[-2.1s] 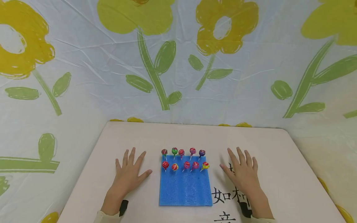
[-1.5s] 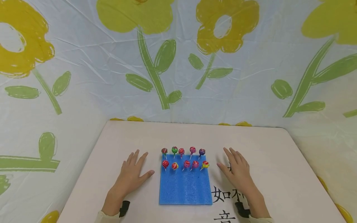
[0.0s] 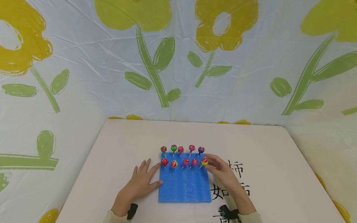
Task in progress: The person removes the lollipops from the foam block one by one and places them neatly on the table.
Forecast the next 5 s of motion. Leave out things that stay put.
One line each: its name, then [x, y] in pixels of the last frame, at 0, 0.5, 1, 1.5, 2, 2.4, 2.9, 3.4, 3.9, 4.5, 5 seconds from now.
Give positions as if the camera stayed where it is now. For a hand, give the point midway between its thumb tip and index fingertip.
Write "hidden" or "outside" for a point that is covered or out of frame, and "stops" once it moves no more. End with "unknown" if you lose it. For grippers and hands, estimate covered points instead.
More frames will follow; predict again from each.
yellow lollipop: [205, 162] [204, 162] [205, 162] [208, 160] [227, 150] [235, 147] [231, 144] [225, 145] [220, 147] stops
right hand: [211, 161] [210, 162] [211, 161] [214, 160] [233, 150] [240, 146] [237, 143] [232, 143] [230, 148] [229, 152] [228, 151]

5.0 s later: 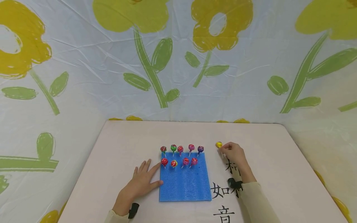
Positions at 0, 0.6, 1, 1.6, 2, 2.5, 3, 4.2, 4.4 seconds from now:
purple lollipop: [201, 149] [201, 149] [201, 149] [201, 149] [200, 149] [200, 149] [200, 148] [225, 138] [229, 138]
right hand: [228, 149] [229, 147] [223, 145] [211, 147] [207, 148] [206, 149] [207, 148] [232, 137] [236, 135]

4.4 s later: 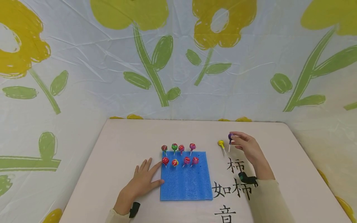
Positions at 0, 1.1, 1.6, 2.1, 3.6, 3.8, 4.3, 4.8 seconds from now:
right hand: [237, 135] [233, 139] [233, 140] [235, 139] [216, 146] [212, 148] [203, 154] [202, 159]

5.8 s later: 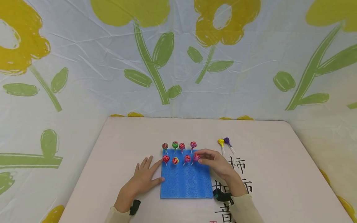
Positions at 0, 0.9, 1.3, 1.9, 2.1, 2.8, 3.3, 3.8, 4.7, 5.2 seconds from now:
pink lollipop: [196, 157] [209, 149] [225, 141] [238, 136] [238, 137] [233, 141] stops
right hand: [203, 158] [216, 148] [231, 141] [243, 135] [244, 136] [239, 139] [238, 138] [240, 138] [234, 138] [219, 140]

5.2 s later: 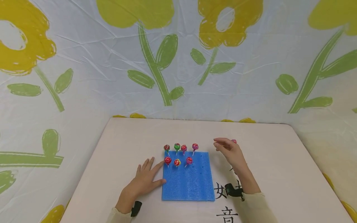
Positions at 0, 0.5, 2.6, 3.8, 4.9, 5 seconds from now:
pink lollipop: [195, 147] [195, 147] [197, 143] [235, 136] [242, 140] [241, 140]
right hand: [221, 142] [210, 139] [203, 143] [243, 134] [248, 138] [248, 138]

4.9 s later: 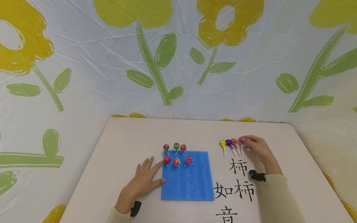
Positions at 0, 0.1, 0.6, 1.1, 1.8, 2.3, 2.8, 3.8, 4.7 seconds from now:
right hand: [248, 138] [247, 138] [246, 139] [246, 139] [248, 142] [249, 140] [242, 138] [209, 144] [196, 154]

